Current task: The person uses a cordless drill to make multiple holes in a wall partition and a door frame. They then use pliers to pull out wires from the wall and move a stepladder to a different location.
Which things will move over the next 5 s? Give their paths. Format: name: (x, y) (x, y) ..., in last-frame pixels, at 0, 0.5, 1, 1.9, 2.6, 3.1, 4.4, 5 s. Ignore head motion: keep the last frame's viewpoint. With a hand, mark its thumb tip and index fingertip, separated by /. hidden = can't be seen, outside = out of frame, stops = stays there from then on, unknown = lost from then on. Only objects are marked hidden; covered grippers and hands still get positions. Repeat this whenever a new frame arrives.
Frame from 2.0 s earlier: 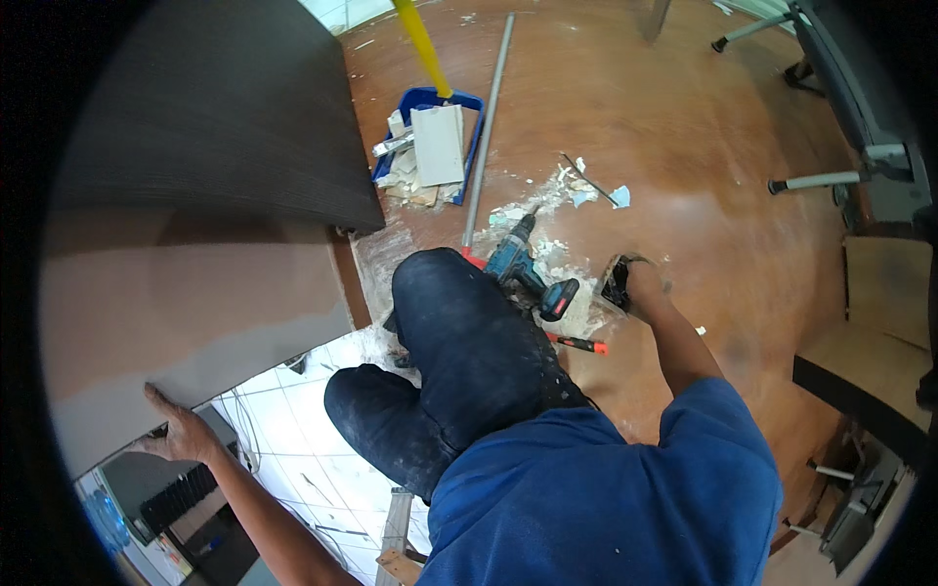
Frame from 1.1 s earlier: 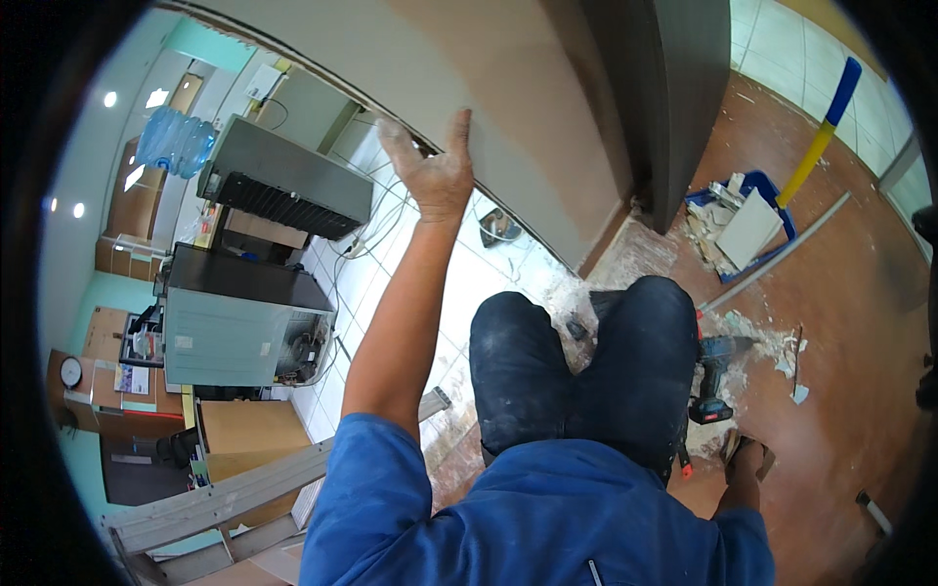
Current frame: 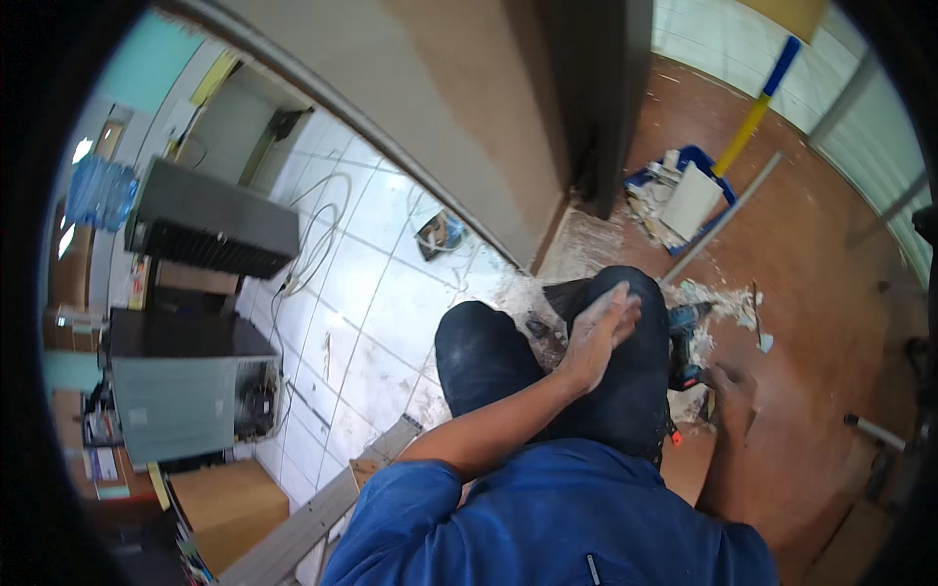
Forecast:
blue cordless drill: (682, 331) (686, 324) (682, 323) (740, 281) (686, 316) (681, 307) (681, 304) (715, 309)
handful of black screws: hidden (592, 351) (558, 379) hidden hidden hidden hidden hidden
black screw: hidden hidden hidden hidden (519, 239) (518, 255) (587, 222) (616, 199)
left hand: (618, 294)/(626, 288) (589, 324)/(606, 338) (560, 367)/(576, 360) (529, 254)/(556, 249) (495, 233)/(509, 247) (508, 237)/(500, 271) (475, 239)/(482, 234) (462, 271)/(468, 266)
right hand: (714, 373)/(714, 367) (687, 338)/(689, 330) (666, 338)/(686, 328) (718, 292)/(716, 291) (643, 359)/(641, 336) (644, 359)/(642, 328) (672, 316)/(631, 308) (695, 310)/(651, 303)

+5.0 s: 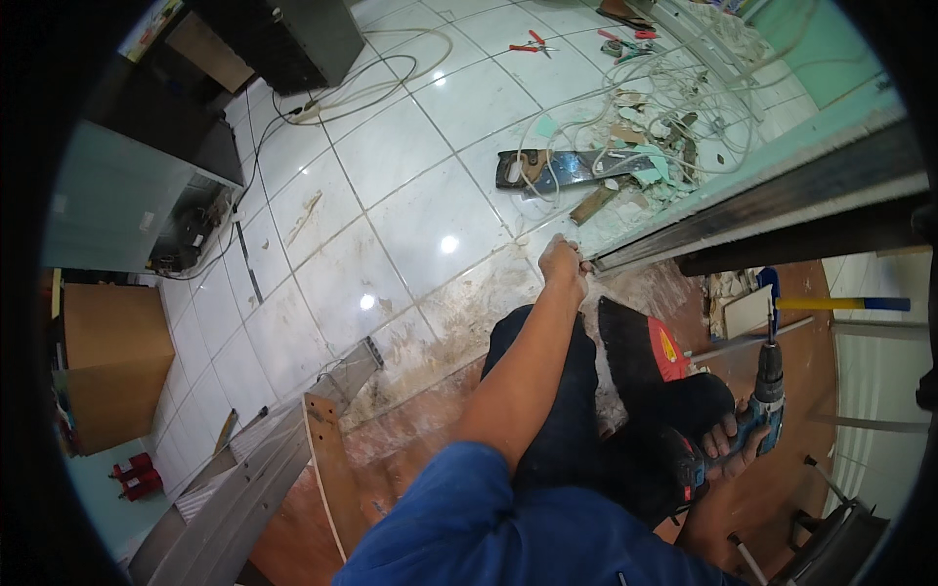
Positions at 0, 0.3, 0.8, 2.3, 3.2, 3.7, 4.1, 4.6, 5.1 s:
blue cordless drill: (753, 422) (753, 414) (728, 381) (661, 341) (655, 341) (655, 342) (654, 341) (650, 337) (646, 330)
black screw: (771, 305) (771, 299) hidden (630, 269) (628, 268) (626, 268) (627, 268) hidden hidden
left hand: (561, 234)/(571, 235) (592, 255)/(601, 256) (644, 283)/(606, 278) (625, 257)/(606, 248) (631, 259)/(596, 242) (627, 262)/(603, 245) (626, 264)/(600, 245) (627, 263)/(602, 244) (630, 261)/(606, 239)
right hand: (769, 427)/(744, 401) (770, 420)/(747, 395) (732, 366)/(710, 363) (661, 327)/(639, 330) (649, 330)/(636, 334) (649, 330)/(637, 336) (647, 327)/(635, 334) (641, 323)/(631, 330) (639, 319)/(628, 323)

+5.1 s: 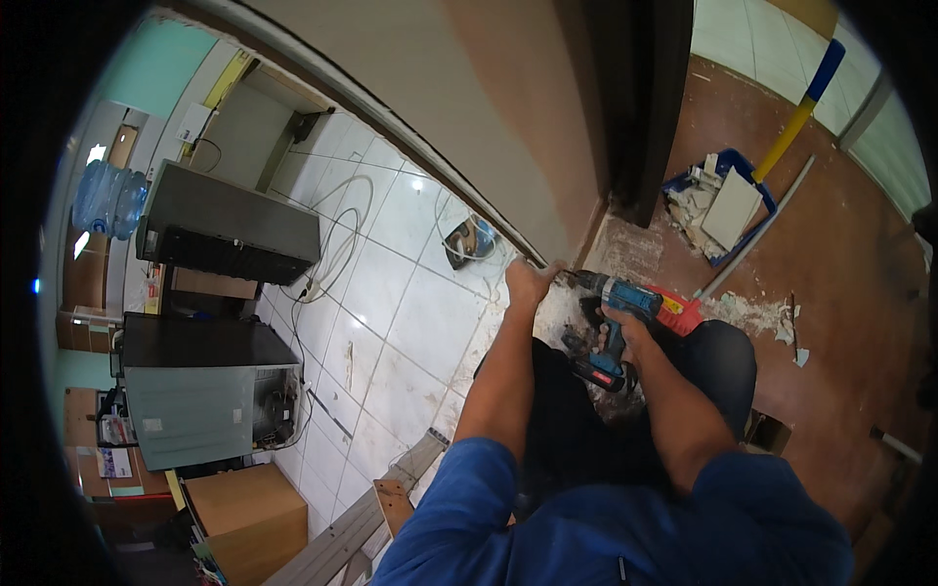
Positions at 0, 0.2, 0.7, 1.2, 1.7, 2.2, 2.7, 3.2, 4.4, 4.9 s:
blue cordless drill: (620, 308) (635, 305) (693, 324) (708, 361) (724, 365) (722, 372) (710, 370) (706, 372) (675, 309) (682, 288)
black screw: hidden hidden hidden hidden hidden (607, 291) (600, 289) (616, 284) (557, 216) (548, 188)
left hand: (560, 264)/(535, 259) (550, 272)/(545, 278) (595, 294)/(607, 285) (579, 295)/(603, 294) (603, 299)/(616, 299) (593, 282)/(614, 278) (581, 279)/(597, 277) (602, 267)/(624, 266) (410, 215)/(435, 207) (429, 89)/(364, 97)
right hand: (604, 304)/(601, 312) (621, 290)/(616, 298) (686, 330)/(673, 332) (690, 380)/(679, 367) (704, 387)/(691, 371) (693, 396)/(687, 374) (683, 393)/(678, 371) (679, 385)/(673, 364) (657, 325)/(648, 318) (653, 306)/(639, 291)

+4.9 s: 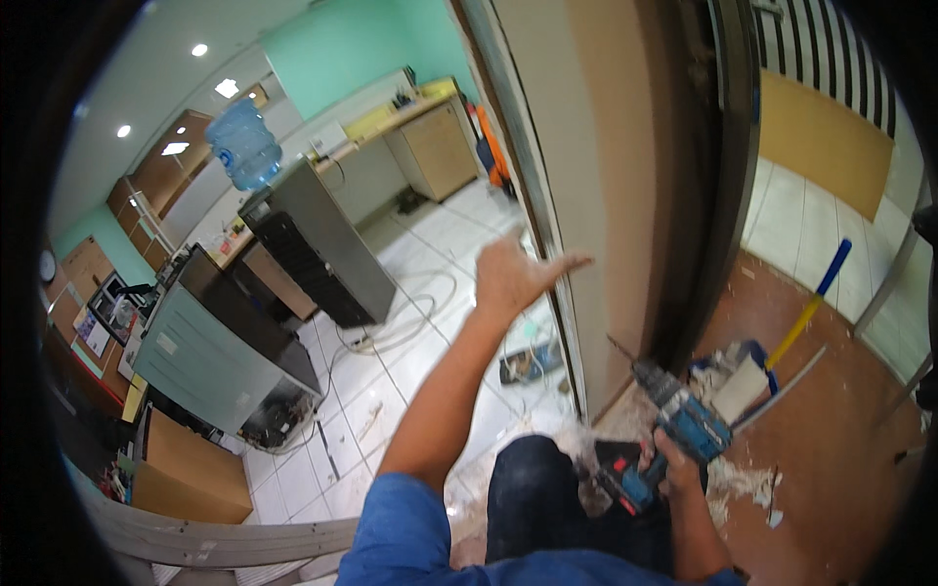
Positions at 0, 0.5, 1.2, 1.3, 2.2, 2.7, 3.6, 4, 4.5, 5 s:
blue cordless drill: (680, 425) (678, 415) (674, 406) (675, 405) (693, 393) (688, 396) (676, 388) stops
black screw: (613, 340) (602, 326) (592, 315) (592, 314) (637, 310) (636, 312) (594, 313) stops
left hand: (582, 259)/(535, 238) (584, 252)/(561, 251) (582, 256)/(563, 256) (583, 257)/(566, 255) (578, 265)/(559, 277) (582, 291)/(580, 277) (574, 329)/(580, 337) (563, 303)/(545, 304) (567, 304)/(549, 299) (569, 301)/(554, 294)
right hand: (658, 433)/(650, 424) (654, 421)/(649, 411) (643, 416)/(646, 412) (643, 417)/(646, 410) (671, 405)/(673, 390) (669, 406)/(668, 388) (652, 398)/(655, 393) stops

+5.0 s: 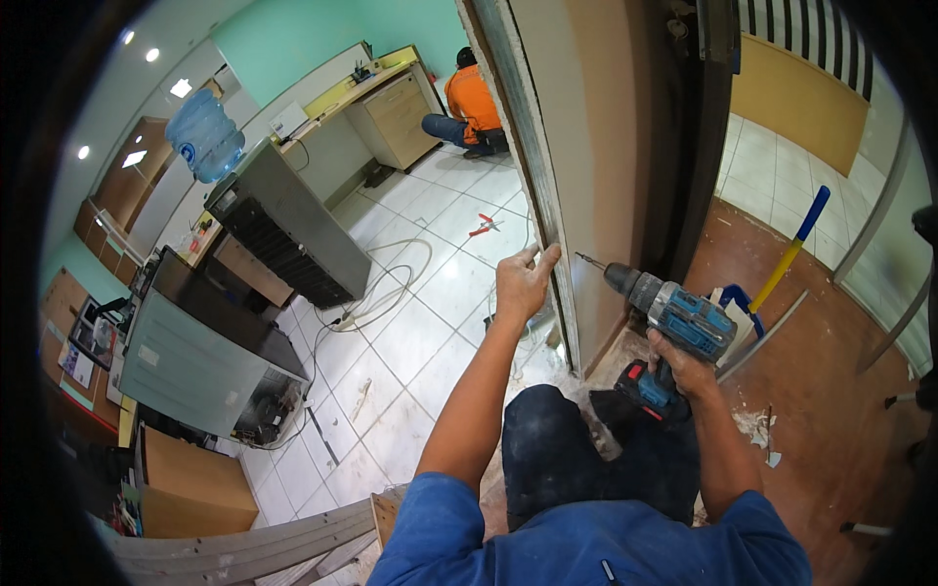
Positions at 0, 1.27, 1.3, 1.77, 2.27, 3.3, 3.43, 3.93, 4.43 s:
blue cordless drill: (679, 324) (689, 333) (692, 337) (674, 362) (690, 363) (746, 440) (727, 457) (720, 461) (720, 461)
black screw: (582, 256) (599, 268) (602, 271) (616, 302) (619, 308) hidden hidden hidden hidden
left hand: (558, 247)/(541, 243) (591, 259)/(599, 269) (595, 262)/(604, 272) (619, 299)/(629, 307) (615, 303)/(631, 308) (562, 353)/(574, 346) (550, 348)/(555, 337) (533, 195)/(522, 213) (541, 191)/(531, 217)
right hand: (648, 334)/(653, 334) (663, 347)/(663, 344) (667, 351)/(665, 348) (676, 400)/(672, 392) (673, 403)/(669, 384) (724, 470)/(742, 456) (699, 480)/(719, 470) (676, 488)/(688, 476) (667, 498)/(667, 495)

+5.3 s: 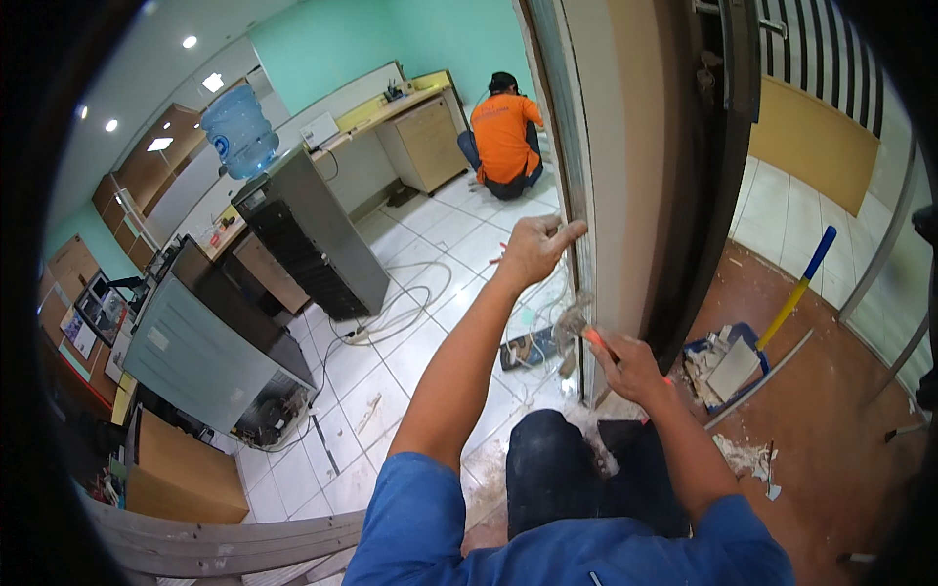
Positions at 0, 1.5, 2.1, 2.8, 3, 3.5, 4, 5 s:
blue cordless drill: (722, 489) (722, 489) (722, 489) (723, 484) (748, 462) (753, 431) (751, 436) (718, 332)
hammer with orange and black handle: (604, 344) (690, 457) (688, 463) hidden hidden hidden hidden hidden
handful of black screws: hidden hidden (563, 437) (596, 454) (605, 442) (650, 420) (652, 409) hidden
black screw: hidden hidden hidden hidden hidden hidden (661, 389) (611, 278)
left hand: (584, 226)/(562, 241) (568, 243)/(552, 237) (569, 426)/(573, 420) (606, 427)/(610, 436) (611, 415)/(617, 427) (656, 383)/(663, 398) (658, 367)/(667, 388) (606, 240)/(562, 225)
right hand: (597, 348)/(596, 330) (694, 455)/(693, 471) (687, 501)/(700, 495) (712, 513)/(725, 503) (723, 496)/(733, 493) (705, 499)/(717, 469) (694, 482)/(704, 461) (670, 373)/(674, 368)

